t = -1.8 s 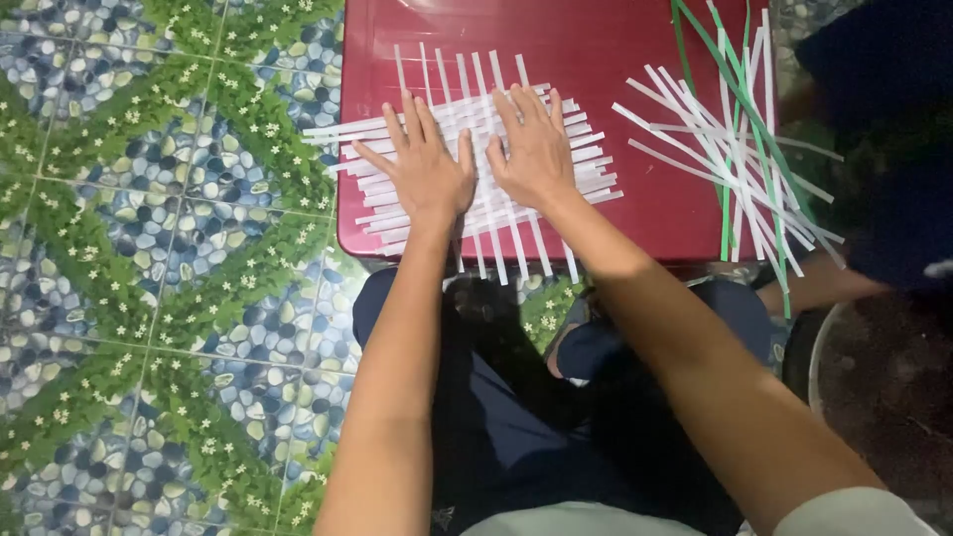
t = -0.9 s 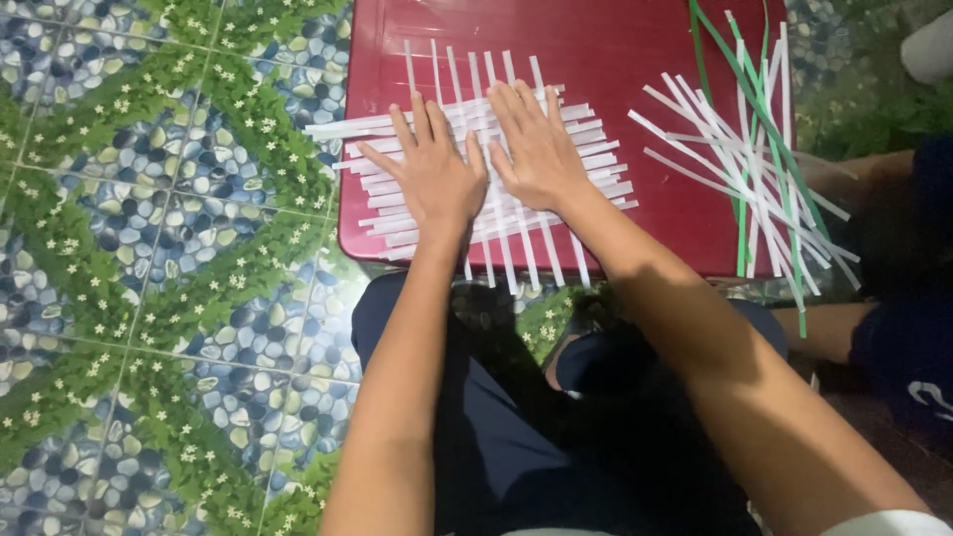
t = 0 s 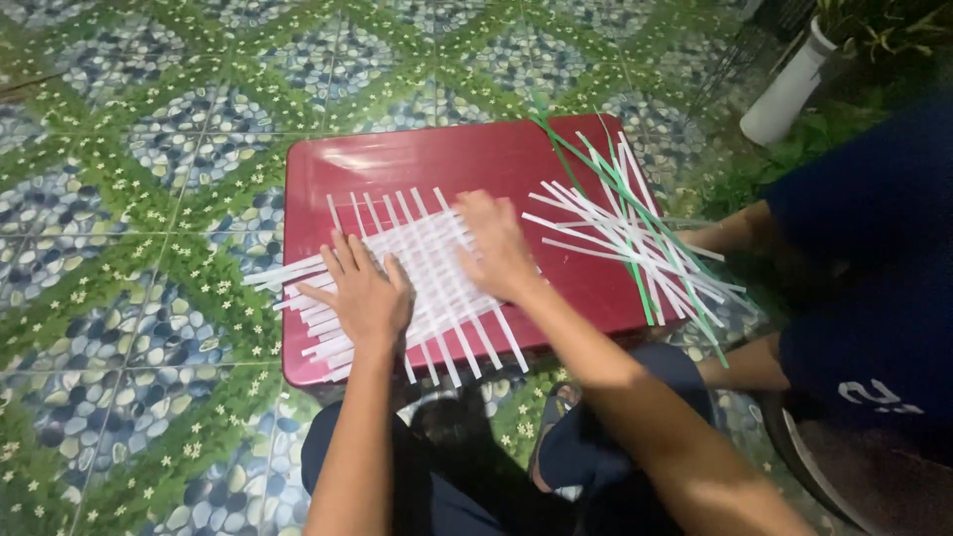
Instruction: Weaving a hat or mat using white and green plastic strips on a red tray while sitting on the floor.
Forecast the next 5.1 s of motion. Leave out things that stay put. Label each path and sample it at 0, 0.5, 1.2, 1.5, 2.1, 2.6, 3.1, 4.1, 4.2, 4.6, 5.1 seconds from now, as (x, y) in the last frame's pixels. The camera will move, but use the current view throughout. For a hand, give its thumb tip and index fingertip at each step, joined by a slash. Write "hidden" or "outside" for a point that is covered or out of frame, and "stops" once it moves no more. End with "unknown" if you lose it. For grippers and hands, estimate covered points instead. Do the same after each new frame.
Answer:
white plastic strip: hidden hidden hidden hidden (604, 236) (629, 185) (653, 201) (623, 374) (614, 374) (606, 369) (600, 365)
left hand: (390, 259)/(354, 237) (531, 409)/(541, 395) (546, 468)/(527, 476) (539, 473)/(520, 487) (538, 470)/(519, 480) (544, 475)/(523, 491) (538, 416)/(523, 426) (479, 381)/(511, 374) (483, 376)/(505, 376) (497, 380)/(502, 382) (494, 370)/(502, 379)
right hand: (458, 243)/(455, 207) (626, 270)/(639, 250) (631, 264)/(625, 255) (623, 270)/(627, 268) (618, 262)/(619, 265) (633, 247)/(631, 243) (645, 229)/(644, 225) (645, 379)/(626, 373) (637, 379)/(617, 370) (627, 374)/(605, 365) (609, 379)/(595, 362)

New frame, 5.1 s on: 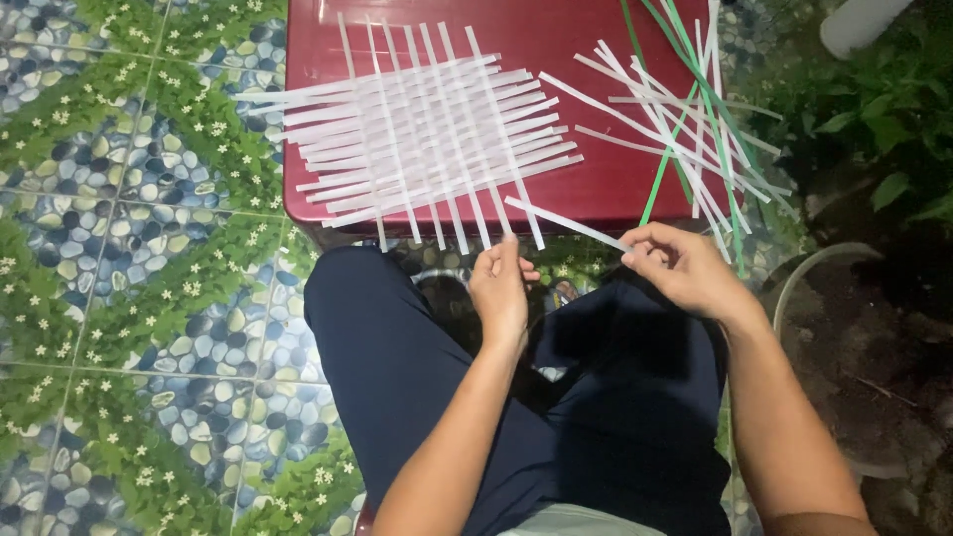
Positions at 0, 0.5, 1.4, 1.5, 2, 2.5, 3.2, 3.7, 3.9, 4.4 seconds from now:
white plastic strip: (625, 247) (620, 255) (591, 232) (590, 231) (589, 232) (592, 228) (593, 231) (571, 226) stops
left hand: (511, 238)/(517, 250) (498, 246)/(514, 252) (437, 236)/(440, 256) (419, 237)/(452, 252) (414, 239)/(469, 242) (435, 230)/(472, 240) (424, 232)/(475, 233) (437, 226)/(476, 236) (469, 236)/(469, 239) (435, 229)/(473, 242)
right hand: (632, 263)/(621, 244) (630, 259)/(612, 260) (604, 241)/(595, 250) (602, 237)/(593, 245) (600, 235)/(589, 243) (606, 236)/(596, 241) (602, 230)/(590, 239) (581, 227)/(574, 240) stops

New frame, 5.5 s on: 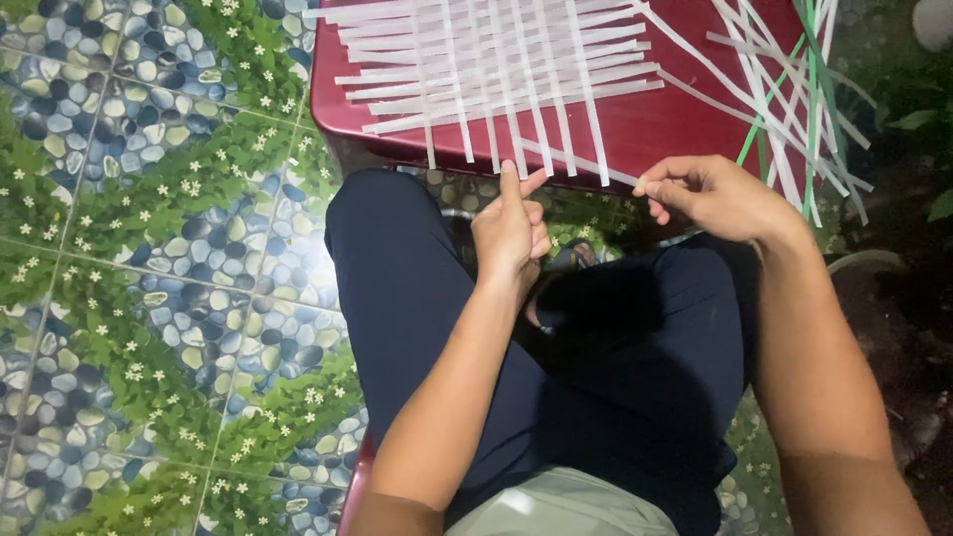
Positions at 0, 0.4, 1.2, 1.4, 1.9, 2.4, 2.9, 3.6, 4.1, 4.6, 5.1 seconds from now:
woven white strip mat: (503, 42) (505, 45) (507, 56) (506, 57) (503, 63) (503, 58) (501, 55) (502, 54) (495, 62) (497, 70) (492, 71)
white plastic strip: (643, 185) (655, 184) (653, 190) (651, 190) (643, 194) (629, 185) (625, 185) (623, 186) (614, 183) (603, 187) (598, 170)
left hand: (510, 161)/(547, 172) (511, 158)/(552, 174) (522, 186)/(526, 182) (518, 187)/(524, 186) (513, 191)/(523, 196) (471, 183)/(510, 195) (458, 170)/(483, 194) (470, 167)/(500, 183) (464, 174)/(485, 196) (469, 186)/(491, 200) (454, 205)/(475, 208)
right hand: (646, 190)/(636, 203) (660, 191)/(647, 201) (659, 197)/(646, 209) (657, 196)/(642, 209) (651, 202)/(636, 214) (628, 190)/(625, 206) (628, 188)/(622, 205) (628, 189)/(619, 206) (624, 186)/(618, 196) (621, 196)/(616, 183) (623, 180)/(626, 169)

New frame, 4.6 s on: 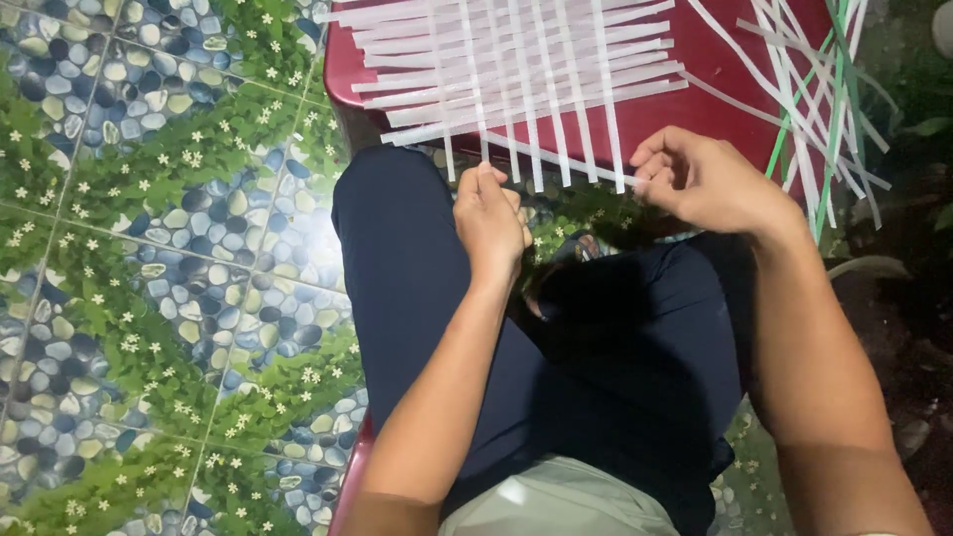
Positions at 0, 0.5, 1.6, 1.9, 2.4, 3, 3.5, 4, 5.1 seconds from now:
woven white strip mat: (520, 49) (515, 49) (519, 37) (529, 35) (552, 38) stops
white plastic strip: (621, 177) (617, 159) (604, 142) (610, 142) (616, 144) (650, 147) (643, 137) (647, 147) (616, 105)
left hand: (484, 169)/(505, 185) (467, 188)/(488, 192) (449, 158)/(469, 171) (455, 155)/(474, 173) (469, 157)/(484, 182) (430, 106)/(428, 108) (456, 34)/outside (457, 34)/outside (465, 27)/outside
right hand: (640, 187)/(634, 173) (643, 170)/(646, 160) (641, 159)/(636, 140) (646, 156)/(640, 140) (614, 137)/(606, 114) (532, 133)/(504, 118) (545, 139)/(512, 135) (523, 146)/(506, 140) (569, 120)/(584, 55)

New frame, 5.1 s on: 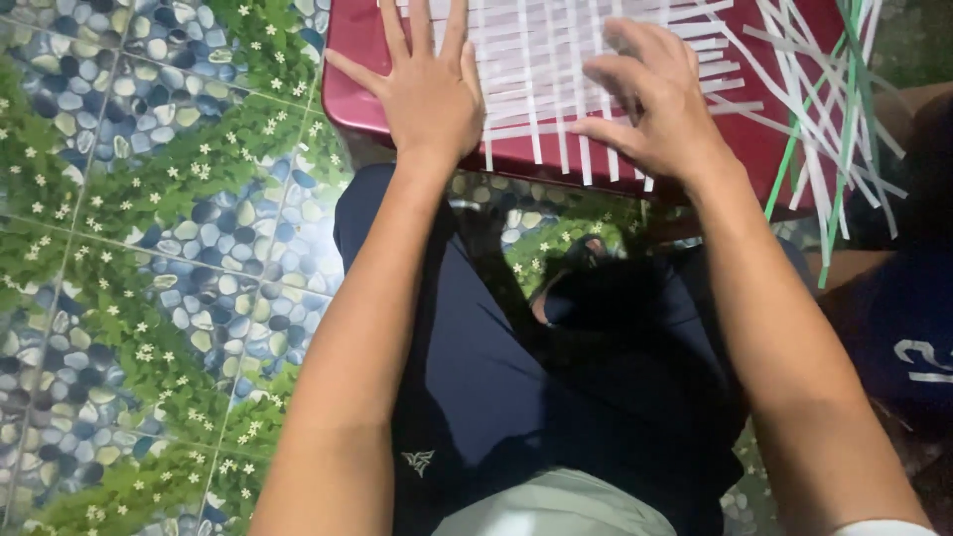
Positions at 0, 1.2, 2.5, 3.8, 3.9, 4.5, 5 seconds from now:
woven white strip mat: (557, 54) (557, 54) (562, 22) (554, 62) (549, 68) (546, 99) (538, 98)
left hand: (468, 44)/outside (470, 42)/outside outside outside outside outside outside
right hand: (574, 136)/(589, 70) (590, 122)/(602, 16) (499, 18)/outside (494, 50)/(480, 15) (495, 53)/(476, 22) (497, 53)/(491, 30) (480, 69)/(453, 57)

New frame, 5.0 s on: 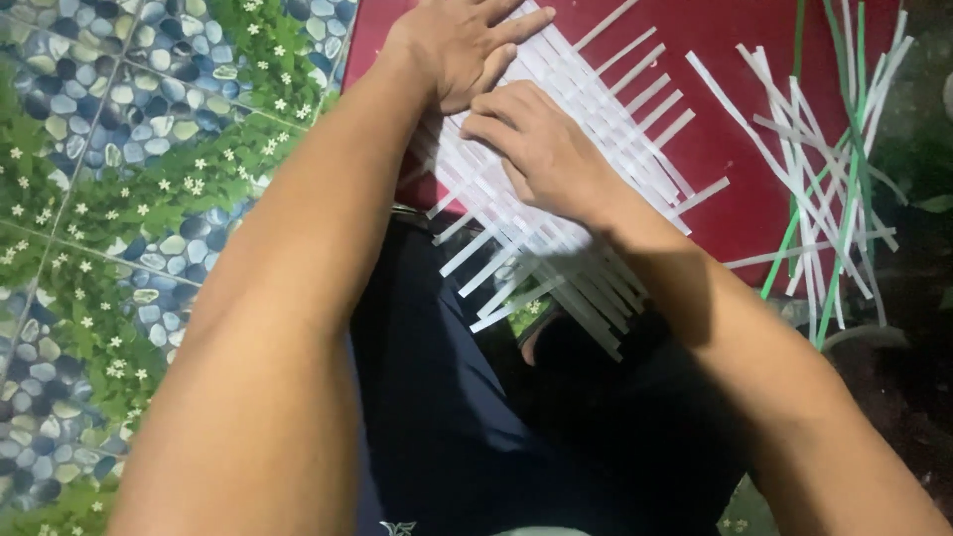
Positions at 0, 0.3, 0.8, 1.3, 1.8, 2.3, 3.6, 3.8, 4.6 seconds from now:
woven white strip mat: (546, 176) (546, 176) (546, 176) (546, 176) (546, 176) (546, 176) (546, 176) (546, 176) (576, 116)
right hand: (494, 140)/(467, 129) (511, 145)/(475, 132) (526, 145)/(489, 139) (532, 110)/(534, 81) (603, 125)/(624, 66) (620, 260)/(711, 202) (560, 302)/(673, 184) (559, 297)/(674, 179) (622, 242)/(690, 104)

